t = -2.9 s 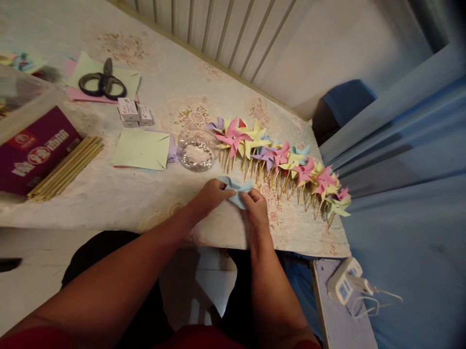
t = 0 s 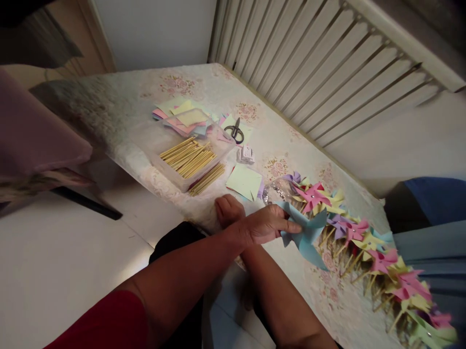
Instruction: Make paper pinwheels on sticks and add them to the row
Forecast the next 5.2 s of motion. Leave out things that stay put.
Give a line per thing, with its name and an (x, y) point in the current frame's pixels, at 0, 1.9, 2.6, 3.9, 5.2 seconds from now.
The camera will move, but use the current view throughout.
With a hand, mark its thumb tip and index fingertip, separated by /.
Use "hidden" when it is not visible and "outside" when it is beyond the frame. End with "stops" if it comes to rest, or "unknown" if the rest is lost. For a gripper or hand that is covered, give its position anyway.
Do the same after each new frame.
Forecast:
light blue paper pinwheel: (305, 232) (247, 288) (231, 279) (251, 283) (253, 280)
thin wooden stick: hidden hidden (293, 268) (338, 329) outside
left hand: (307, 233)/(304, 228) (250, 294)/(245, 280) (235, 287)/(234, 273) (258, 288)/(255, 275) (257, 286)/(256, 274)

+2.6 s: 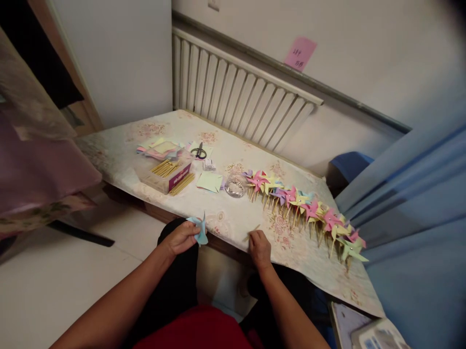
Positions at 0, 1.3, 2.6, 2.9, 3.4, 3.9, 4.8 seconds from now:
light blue paper pinwheel: (199, 229) (215, 233) stops
thin wooden stick: (253, 231) (271, 245) stops
left hand: (201, 230)/(203, 228) (218, 232)/(219, 230) stops
right hand: (253, 236)/(248, 235) (271, 246)/(268, 248) stops

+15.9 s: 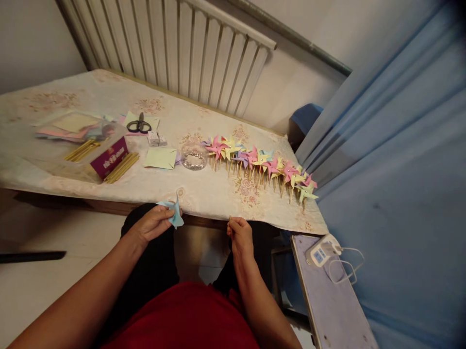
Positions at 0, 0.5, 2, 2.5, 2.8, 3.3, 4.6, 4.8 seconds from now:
light blue paper pinwheel: (175, 212) hidden (220, 170) stops
thin wooden stick: (229, 221) (230, 195) (229, 167) stops
right hand: (229, 219)/(231, 221) (230, 196)/(231, 198) (229, 172)/(230, 173) stops

